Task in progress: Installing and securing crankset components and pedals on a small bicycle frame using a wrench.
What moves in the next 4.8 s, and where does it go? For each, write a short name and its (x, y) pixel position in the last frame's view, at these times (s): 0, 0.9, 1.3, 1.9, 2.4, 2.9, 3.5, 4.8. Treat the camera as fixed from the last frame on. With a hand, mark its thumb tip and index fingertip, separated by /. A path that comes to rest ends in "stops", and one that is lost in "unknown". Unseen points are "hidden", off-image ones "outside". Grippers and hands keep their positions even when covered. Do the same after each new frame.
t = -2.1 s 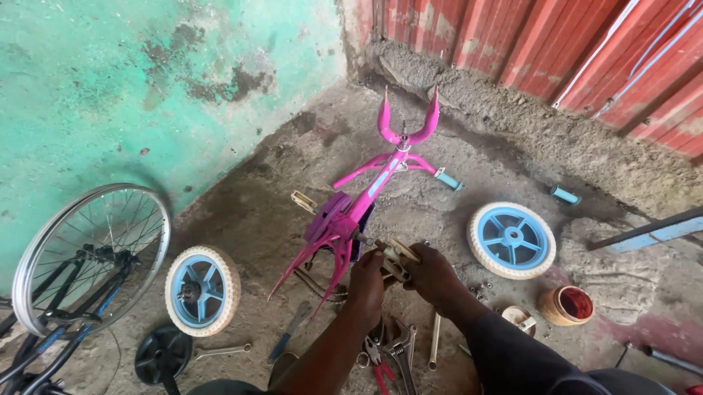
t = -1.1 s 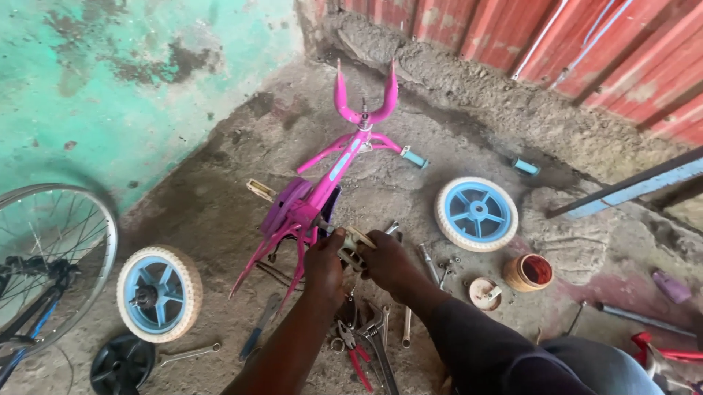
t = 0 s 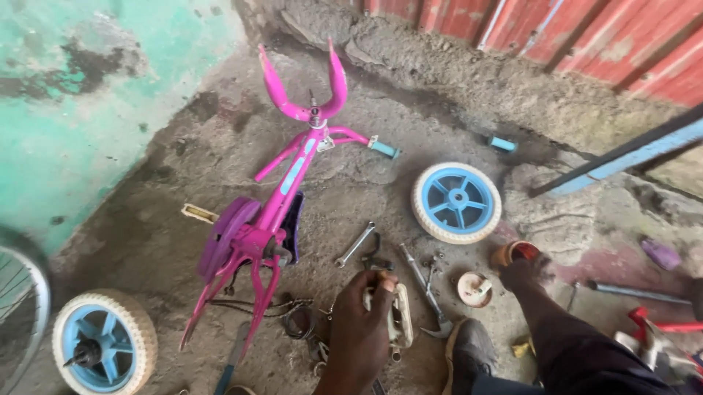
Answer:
cream plastic bicycle pedal: (397, 314) (378, 318) (335, 294) (275, 295) (282, 289) (275, 285) (263, 281) (245, 272)
left hand: (387, 284)/(397, 286) (372, 294)/(372, 287) (334, 280)/(327, 262) (289, 294)/(256, 267) (293, 289)/(265, 256) (266, 272)/(267, 263) (270, 286)/(261, 266) (260, 279)/(252, 262)
right hand: (495, 268)/(526, 258) (512, 259)/(550, 260) (374, 252)/(364, 236) (330, 278)/(295, 265) (331, 271)/(298, 271) (321, 269)/(279, 262) (318, 266)/(279, 253) (301, 271)/(258, 263)

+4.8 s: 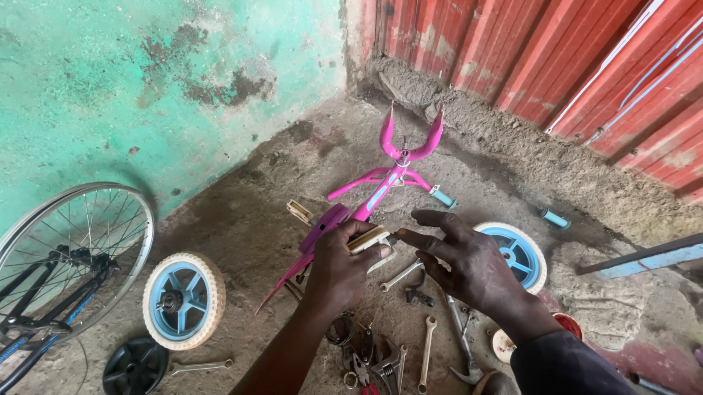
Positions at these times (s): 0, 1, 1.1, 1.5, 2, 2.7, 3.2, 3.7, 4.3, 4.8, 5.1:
cream plastic bicycle pedal: (371, 246) (385, 256) (386, 255) (326, 218) (340, 249) (354, 270) (348, 259) (349, 256) (352, 248) stops
left hand: (382, 253)/(377, 240) (381, 256)/(398, 249) (375, 253)/(391, 246) (337, 216)/(330, 210) (344, 237)/(337, 235) (352, 248)/(360, 245) (346, 238)/(349, 241) (345, 234)/(346, 236) (347, 227)/(347, 225) (345, 226)/(346, 228) (343, 223)/(343, 221)
right hand: (425, 249)/(401, 234) (438, 265)/(409, 252) (435, 266)/(407, 254) (403, 272)/(387, 260) (387, 277)/(373, 263) (390, 278)/(372, 266) (385, 272)/(370, 267) (394, 266)/(376, 257) (378, 276)/(381, 256) (372, 265)/(384, 242) (360, 275)/(379, 252)

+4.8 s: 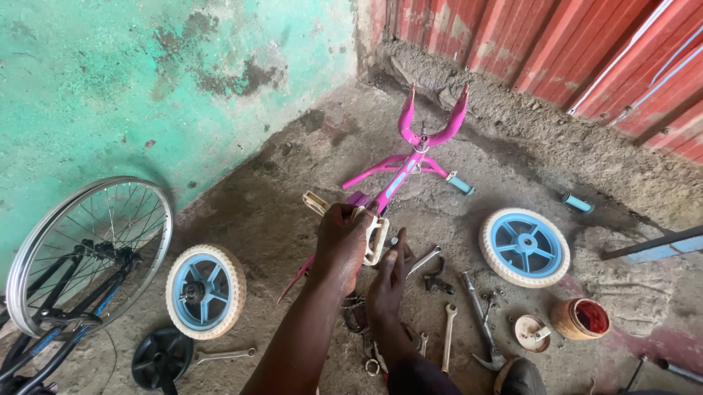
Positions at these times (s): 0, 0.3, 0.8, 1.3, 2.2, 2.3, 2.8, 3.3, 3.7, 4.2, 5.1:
cream plastic bicycle pedal: (372, 238) (368, 236) (370, 237) (425, 275) (423, 273) (426, 271) (421, 267) stops
left hand: (365, 217)/(366, 218) (363, 213)/(362, 211) (367, 215)/(362, 218) (411, 264)/(407, 258) (404, 258)/(411, 257) (404, 254)/(410, 253) (401, 250)/(404, 247) (406, 245)/(401, 252) (408, 243)/(401, 251) (399, 248)/(399, 247) (405, 243)/(396, 249)
right hand: (392, 255)/(402, 232) (380, 265)/(398, 242) (400, 261)/(392, 248) (438, 277)/(434, 277) (435, 286)/(433, 278) (434, 280)/(434, 270) (427, 277)/(430, 266) (423, 278)/(426, 267) (423, 277)/(424, 268) (424, 291)/(420, 280) (420, 284)/(425, 272)

